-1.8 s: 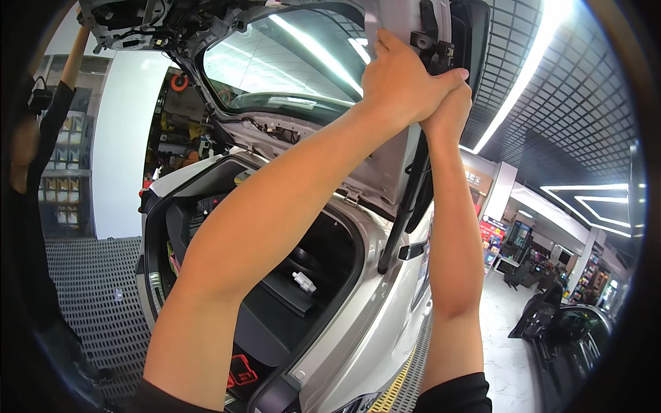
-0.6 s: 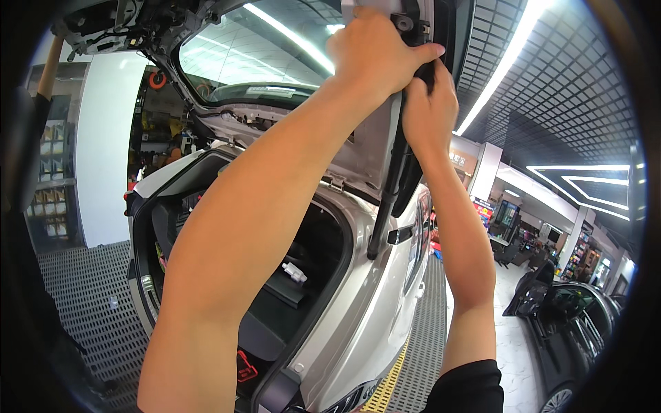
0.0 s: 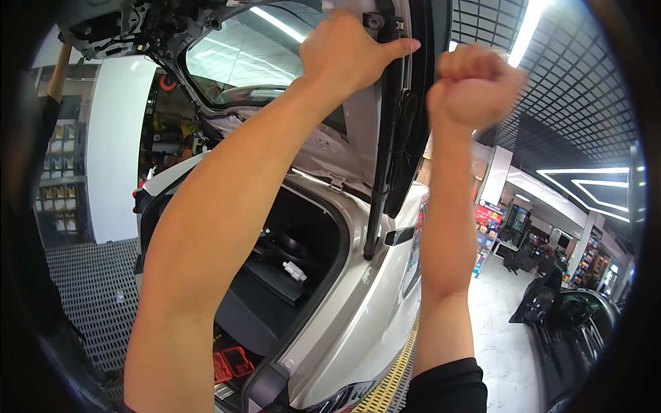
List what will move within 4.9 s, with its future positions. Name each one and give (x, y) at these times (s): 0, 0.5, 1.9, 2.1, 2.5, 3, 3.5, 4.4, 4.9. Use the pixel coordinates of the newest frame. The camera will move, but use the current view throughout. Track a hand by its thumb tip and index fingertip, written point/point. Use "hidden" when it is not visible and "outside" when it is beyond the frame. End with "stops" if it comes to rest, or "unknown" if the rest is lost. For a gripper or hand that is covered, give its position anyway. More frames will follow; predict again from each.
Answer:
left hand: (416, 56)/(347, 40) (397, 82)/(343, 26) (380, 131)/(334, 97) (374, 169)/(345, 143) (331, 225)/(333, 222) (361, 259)/(379, 266) (364, 250)/(386, 263) (377, 248)/(393, 265) (369, 258)/(374, 250)
right hand: (501, 59)/(485, 85) (448, 40)/(438, 58) unknown

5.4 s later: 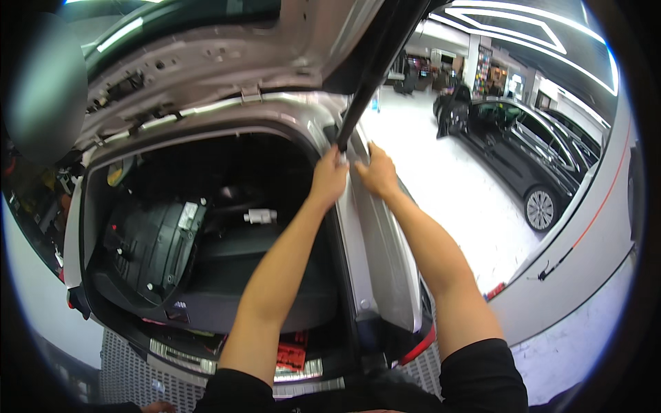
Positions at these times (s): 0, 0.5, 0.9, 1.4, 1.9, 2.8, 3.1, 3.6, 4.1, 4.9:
black electric tailgate strut with cable: hidden hidden hidden hidden hidden hidden hidden hidden (130, 307) (108, 382)
left hand: (347, 164)/(337, 145) (300, 358)/(302, 353) outside outside outside (163, 405)/(166, 406) outside outside (135, 386)/(138, 387) (100, 351)/(103, 364)
right hand: (359, 164)/(372, 144) (364, 164)/(376, 145) (358, 166)/(369, 144) (262, 340)/(256, 328) (164, 350)/(164, 345) (138, 276)/(142, 268) (120, 248)/(120, 247) (127, 260)/(126, 260) (127, 315)/(130, 313) outside

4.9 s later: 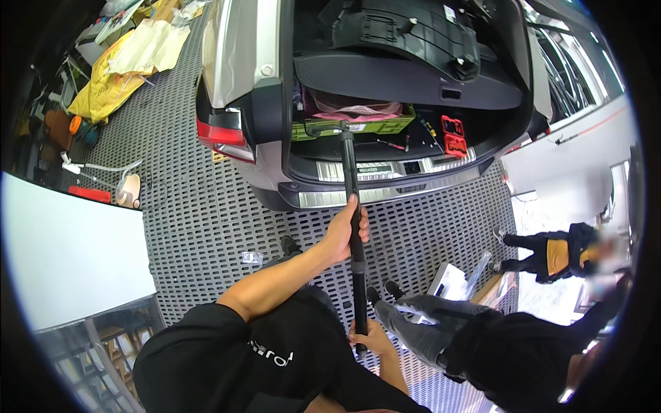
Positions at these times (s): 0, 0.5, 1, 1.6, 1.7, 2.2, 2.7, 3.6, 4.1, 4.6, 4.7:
black electric tailgate strut with cable: (357, 253) (386, 279) (357, 261) (322, 313) (249, 318) outside outside outside outside outside outside
left hand: (352, 194)/(363, 215) (397, 302)/(391, 303) (242, 288)/(193, 185) (88, 279)/(28, 245) (98, 260)/(41, 234) outside outside outside outside outside outside
right hand: (350, 335)/(351, 326) (341, 313)/(349, 300) (305, 275)/(307, 278) (263, 213)/(267, 222) (231, 175)/(248, 192) outside outside outside outside outside outside

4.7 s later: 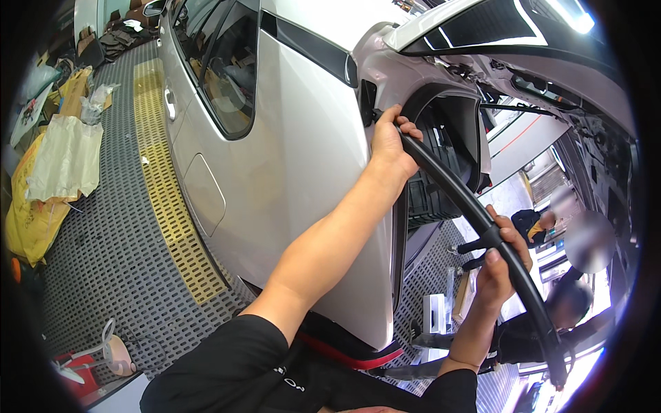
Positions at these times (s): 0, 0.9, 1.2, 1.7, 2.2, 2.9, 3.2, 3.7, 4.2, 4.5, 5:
black electric tailgate strut with cable: (485, 227) (493, 217) (492, 220) (495, 218) (498, 218) (527, 152) (524, 178) (525, 159) (556, 174) (579, 166) (633, 184)
left hand: (397, 106)/(396, 116) (402, 119)/(404, 128) (381, 112)/(390, 120) (407, 113)/(387, 119) (407, 114)/(378, 120) (408, 104)/(374, 108) (415, 107)/(381, 112) (383, 102)/(382, 106) (403, 132)/(382, 114) (432, 128)/(425, 106) unknown
right hand: (492, 259)/(504, 226) (509, 255)/(515, 222) (507, 250)/(509, 220) (514, 240)/(512, 213) (519, 242)/(516, 217) (555, 150)/(546, 141) (571, 179)/(555, 186) (553, 143)/(540, 151) (600, 165)/(588, 165) (624, 184)/(599, 166) (626, 132)/(602, 133)

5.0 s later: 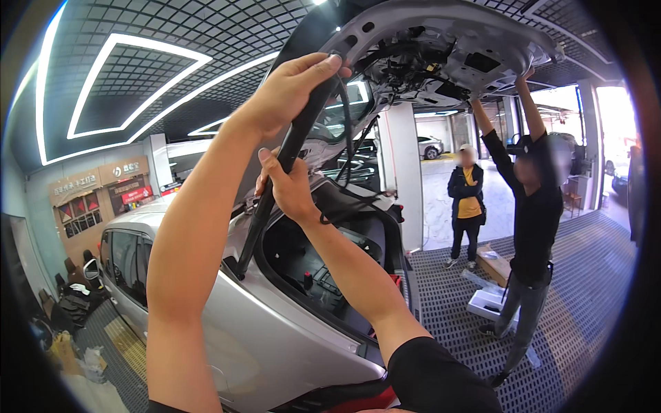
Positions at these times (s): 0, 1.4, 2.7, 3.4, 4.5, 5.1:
black electric tailgate strut with cable: (284, 160) (326, 149) (299, 137) (300, 137) (296, 139) (294, 135)
left hand: (332, 57)/(341, 65) (377, 80)/(365, 91) (338, 76)/(311, 56) (336, 78)/(321, 53) (326, 55)/(315, 54) (329, 56)/(305, 57)
right hand: (265, 152)/(267, 171) (295, 130)/(299, 146) (281, 116)/(289, 127) (280, 113)/(285, 124) (280, 112)/(285, 122) (277, 111)/(281, 121)

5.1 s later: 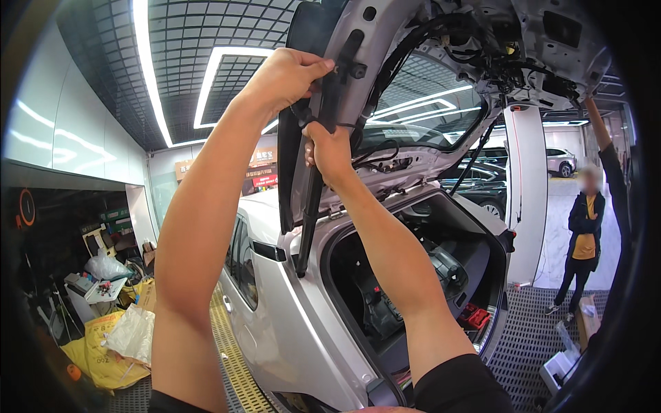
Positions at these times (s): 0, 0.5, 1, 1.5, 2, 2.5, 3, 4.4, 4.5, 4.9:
black electric tailgate strut with cable: (319, 155) (316, 175) (319, 178) (328, 93) (332, 100) (337, 106) (342, 113) (318, 179) (319, 179) (325, 170)
left hand: (336, 66)/(325, 71) (338, 107)/(314, 118) (352, 103)/(327, 109) (348, 126)/(328, 114) (347, 130)/(327, 113) (347, 125)/(326, 112) (351, 124)/(327, 118) (319, 121)/(332, 126) (318, 121)/(330, 125) (318, 125)/(316, 130)
right hand: (307, 130)/(309, 140) (309, 121)/(305, 132) (318, 141)/(319, 140) (248, 156)/(273, 145) (263, 144)/(281, 136) (234, 94)/(262, 91) (341, 73)/(372, 80) (345, 152)/(342, 153) (346, 150)/(343, 151) (339, 142)/(342, 139)

